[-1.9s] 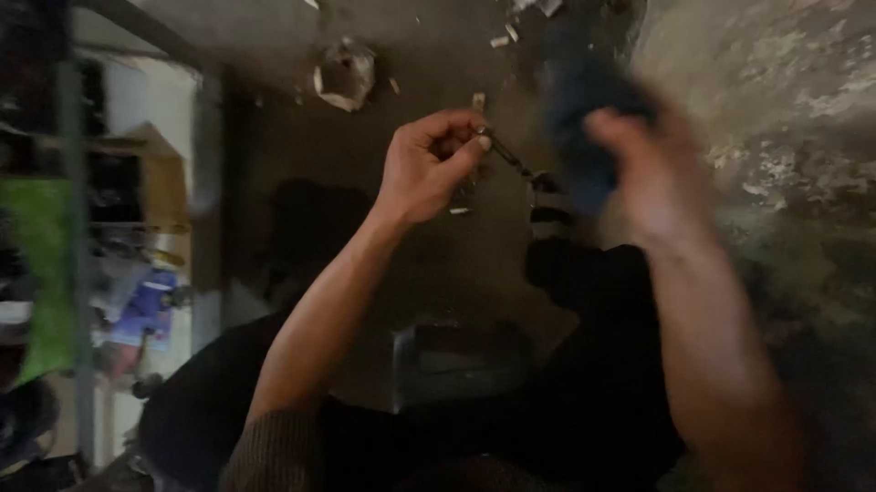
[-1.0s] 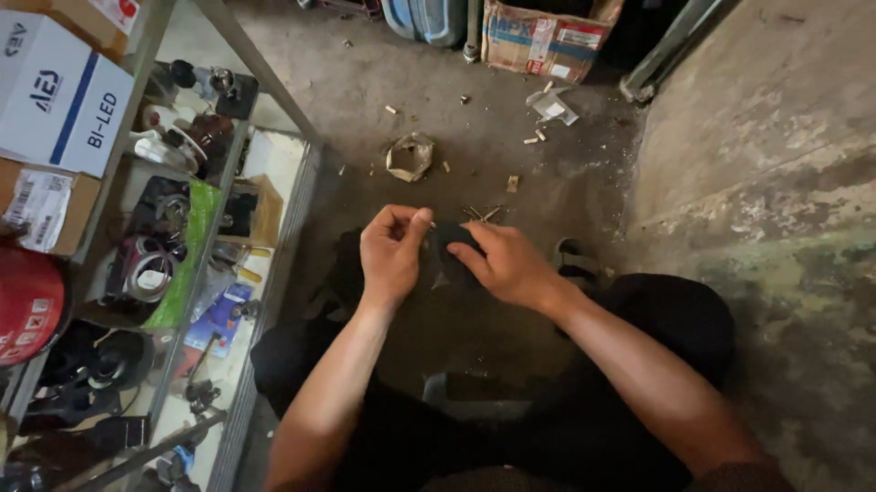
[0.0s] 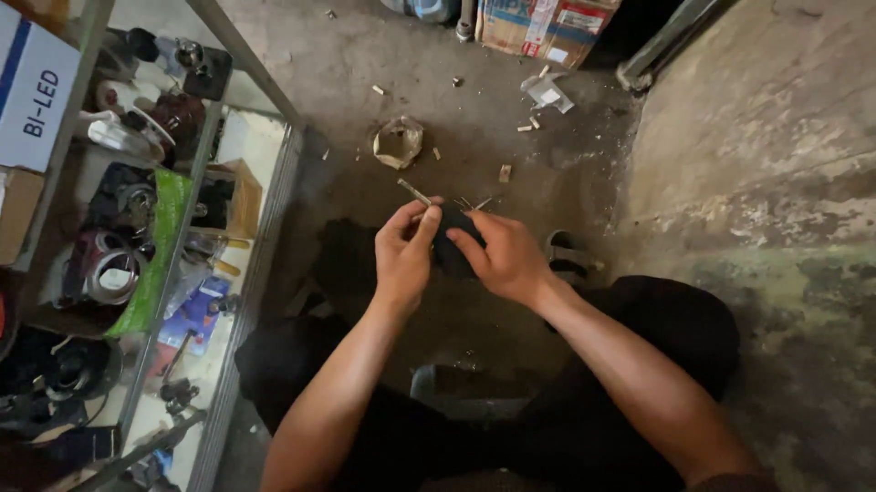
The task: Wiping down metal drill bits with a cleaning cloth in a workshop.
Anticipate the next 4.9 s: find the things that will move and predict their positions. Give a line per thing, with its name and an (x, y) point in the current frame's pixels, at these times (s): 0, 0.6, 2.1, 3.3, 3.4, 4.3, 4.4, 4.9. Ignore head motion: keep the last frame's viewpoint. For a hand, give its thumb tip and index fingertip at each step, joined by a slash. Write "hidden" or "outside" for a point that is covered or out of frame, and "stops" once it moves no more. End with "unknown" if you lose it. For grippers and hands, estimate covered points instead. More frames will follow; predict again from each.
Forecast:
dark blue cleaning cloth: (456, 243) (483, 198) (479, 272) (467, 253) (469, 253) (468, 244) stops
metal drill bit: (423, 198) (472, 203) (457, 252) (441, 224) (440, 216) (421, 213) stops
left hand: (433, 211)/(440, 199) (462, 234)/(465, 229) (453, 255)/(452, 245) (433, 216)/(431, 217) (447, 225)/(445, 222) (416, 212)/(426, 217) stops
right hand: (452, 236)/(459, 222) (519, 186)/(496, 198) (471, 257)/(465, 256) (463, 252)/(471, 239) (462, 249)/(471, 237) (458, 253)/(463, 225) (458, 255)/(463, 229) (459, 258)/(462, 234)

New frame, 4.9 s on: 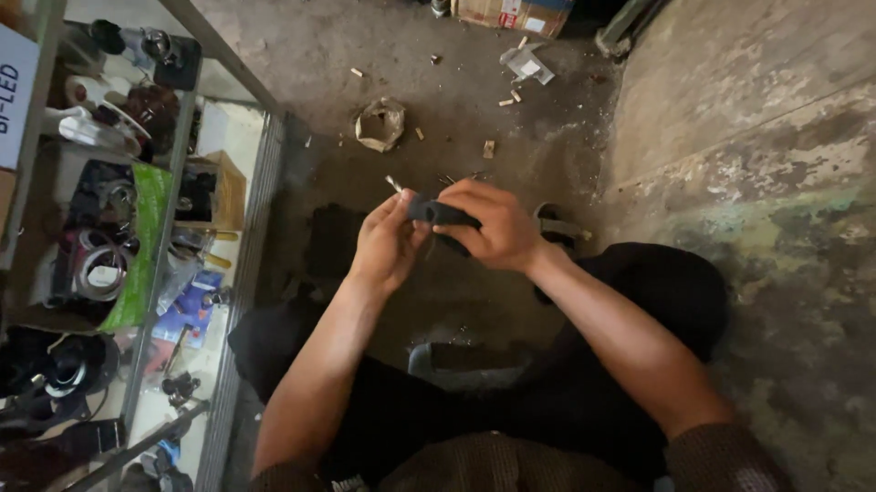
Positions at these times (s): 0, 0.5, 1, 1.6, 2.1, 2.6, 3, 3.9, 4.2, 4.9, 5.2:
dark blue cleaning cloth: (448, 219) (471, 193) (460, 203) (481, 187) (474, 205) (475, 188) (489, 180) (447, 220) (461, 214) (470, 247) (461, 255)
metal drill bit: (405, 193) (414, 200) (436, 214) (455, 214) (452, 218) (428, 198) (431, 207) (421, 209) (419, 201) (445, 240) (428, 217)
left hand: (400, 197)/(410, 201) (423, 210)/(424, 205) (439, 219)/(435, 207) (456, 232)/(451, 223) (449, 230)/(444, 223) (417, 206)/(422, 195) (415, 208)/(422, 194) (408, 193)/(401, 203) (389, 186)/(388, 198) (429, 214)/(428, 206) (428, 211)/(426, 207)
right hand: (439, 232)/(441, 208) (468, 186)/(474, 167) (452, 214)/(450, 181) (468, 193)/(477, 164) (464, 199)/(467, 175) (464, 184)/(474, 165) (494, 161)/(481, 158) (437, 230)/(451, 214) (453, 219)/(465, 202) (464, 209)/(447, 232) (443, 237)/(434, 246)

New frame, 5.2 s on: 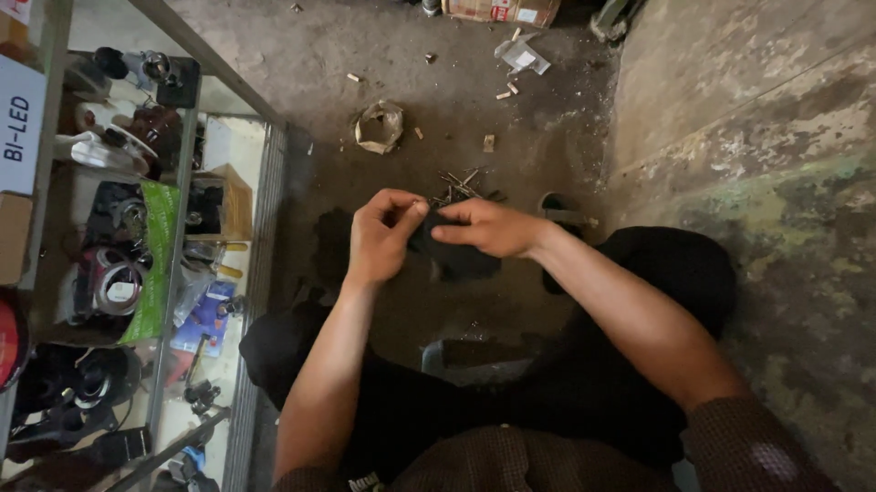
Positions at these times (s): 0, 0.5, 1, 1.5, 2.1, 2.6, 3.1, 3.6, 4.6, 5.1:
dark blue cleaning cloth: (458, 251) (463, 253) (456, 239) (475, 197) (469, 225) (458, 216) (453, 215) (434, 207) (443, 219) (459, 213)
metal drill bit: (423, 215) (427, 218) (422, 190) (390, 192) (439, 217) (426, 212) (420, 200) (411, 197) (400, 192) (433, 216)
left hand: (423, 209)/(421, 205) (426, 210)/(434, 199) (421, 201)/(428, 191) (390, 195)/(390, 189) (437, 225)/(431, 216) (423, 211)/(420, 202) (416, 199)/(415, 193) (404, 182)/(402, 205) (403, 191)/(415, 198) (431, 220)/(437, 225)
right hand: (439, 235)/(431, 244) (446, 237)/(438, 242) (444, 227)/(434, 228) (479, 177)/(467, 172) (461, 215)/(448, 207) (446, 224)/(450, 216) (447, 223)/(448, 213) (429, 221)/(440, 205) (441, 237)/(425, 207) (454, 219)/(438, 192)

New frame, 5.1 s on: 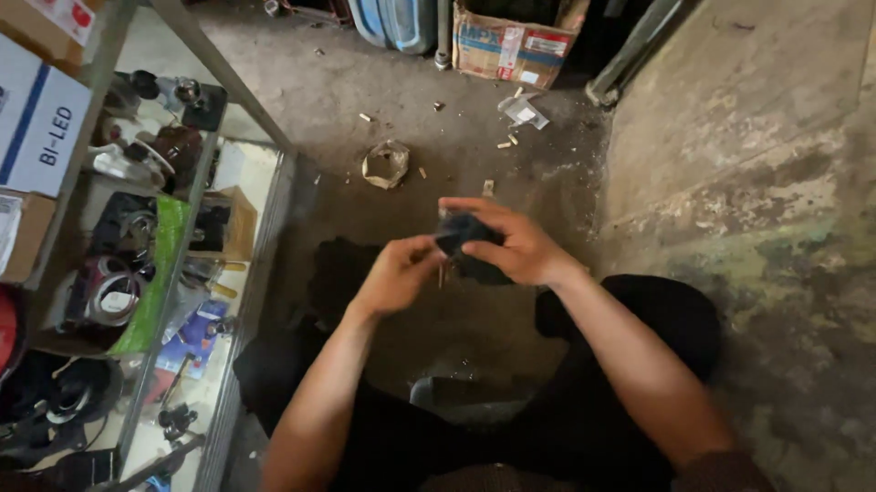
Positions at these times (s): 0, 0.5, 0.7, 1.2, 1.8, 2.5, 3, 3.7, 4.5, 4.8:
dark blue cleaning cloth: (469, 246) (479, 222) (470, 229) (486, 212) (463, 240) (477, 236) (468, 239) (447, 254) (457, 266) (471, 241)
metal drill bit: (442, 249) (456, 239) (445, 201) (452, 226) (465, 213) (442, 236) (412, 231) (411, 224) (410, 229) (414, 232)
left hand: (440, 252)/(445, 257) (450, 261)/(454, 263) (437, 243)/(444, 255) (443, 254)/(438, 262) (441, 246)/(433, 250) (428, 243)/(431, 230) (399, 223)/(402, 214) (413, 232)/(418, 223) (407, 227)/(414, 222) (414, 229)/(410, 237)
right hand: (465, 251)/(451, 225) (477, 211)/(470, 192) (470, 228)/(468, 203) (479, 214)/(504, 170) (456, 239)/(472, 216) (467, 220)/(482, 211) (470, 213)/(467, 212) (436, 263)/(443, 243) (442, 276)/(436, 253) (450, 257)/(449, 233)

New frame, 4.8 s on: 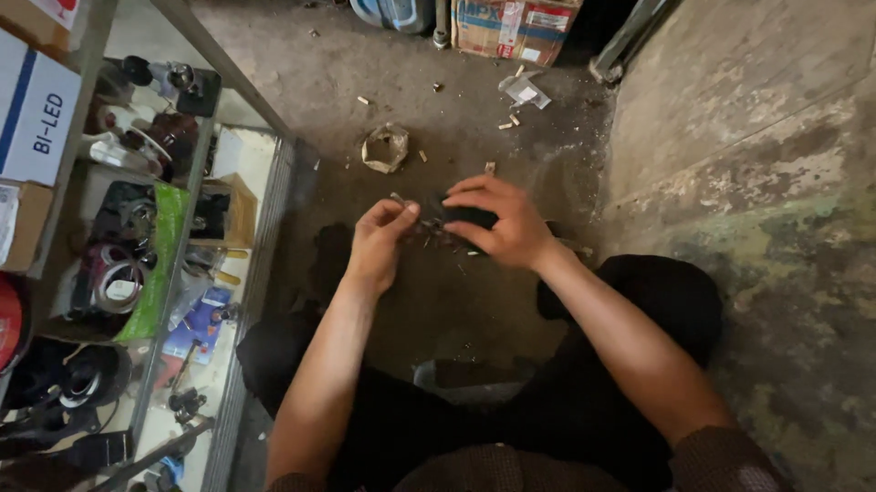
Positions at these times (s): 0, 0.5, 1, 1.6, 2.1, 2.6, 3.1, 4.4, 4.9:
dark blue cleaning cloth: (469, 219) (478, 217) (474, 225) (483, 249) (467, 245) (462, 253) (455, 246) (484, 196) (475, 209)
metal drill bit: (412, 212) (396, 208) (374, 188) (381, 191) (431, 220) (415, 208) (412, 194) (443, 202) (442, 186)
left hand: (412, 209)/(408, 217) (390, 199)/(387, 206) (359, 186)/(367, 177) (368, 185)/(378, 175) (423, 211)/(428, 198) (412, 201)/(413, 192) (420, 204)/(431, 199) (424, 207)/(423, 226) (419, 205)/(421, 222)
right hand: (448, 235)/(447, 211) (461, 231)/(459, 208) (457, 240)/(455, 216) (459, 236)/(452, 216) (458, 219)/(443, 216) (438, 233)/(440, 223) (440, 229)/(444, 218) (464, 190)/(477, 166) (458, 203)/(466, 184)

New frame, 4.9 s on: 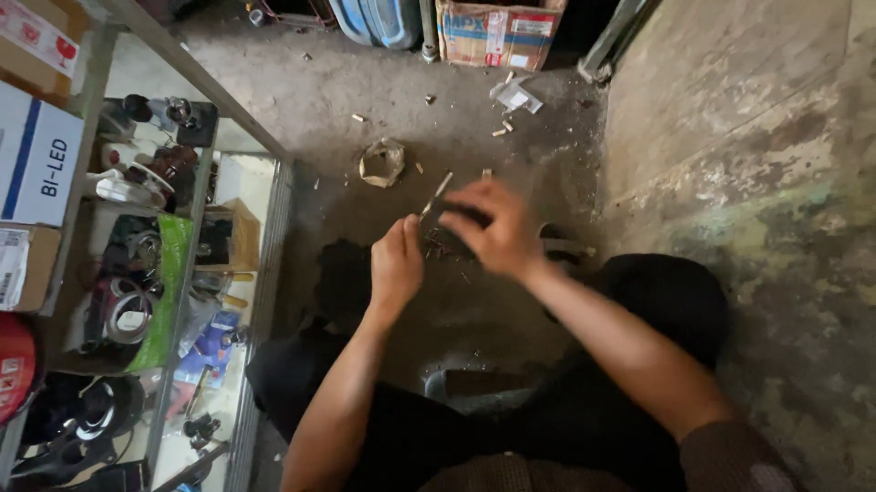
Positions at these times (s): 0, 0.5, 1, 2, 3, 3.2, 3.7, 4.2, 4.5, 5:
dark blue cleaning cloth: (465, 219) (459, 228) (455, 231) (479, 236) (478, 236) (474, 248) (481, 239) (475, 240) (478, 256) (479, 258)
metal drill bit: (434, 198) (444, 203) (429, 219) (440, 209) (440, 233) (435, 227) (437, 221) (432, 225) (439, 232) (434, 237)
left hand: (412, 219)/(416, 235) (424, 222)/(415, 224) (424, 225)/(415, 222) (413, 225)/(413, 216) (428, 237)/(435, 228) (426, 233)/(432, 223) (426, 234)/(434, 226) (426, 239)/(432, 229) (427, 243)/(439, 235) (429, 244)/(439, 236)
right hand: (448, 214)/(455, 195) (442, 222)/(449, 204) (445, 207)/(450, 198) (466, 203)/(454, 191) (461, 206)/(454, 198) (458, 218)/(449, 210) (467, 217)/(457, 206) (453, 217)/(449, 207) (460, 213)/(450, 209) (454, 228)/(447, 220)

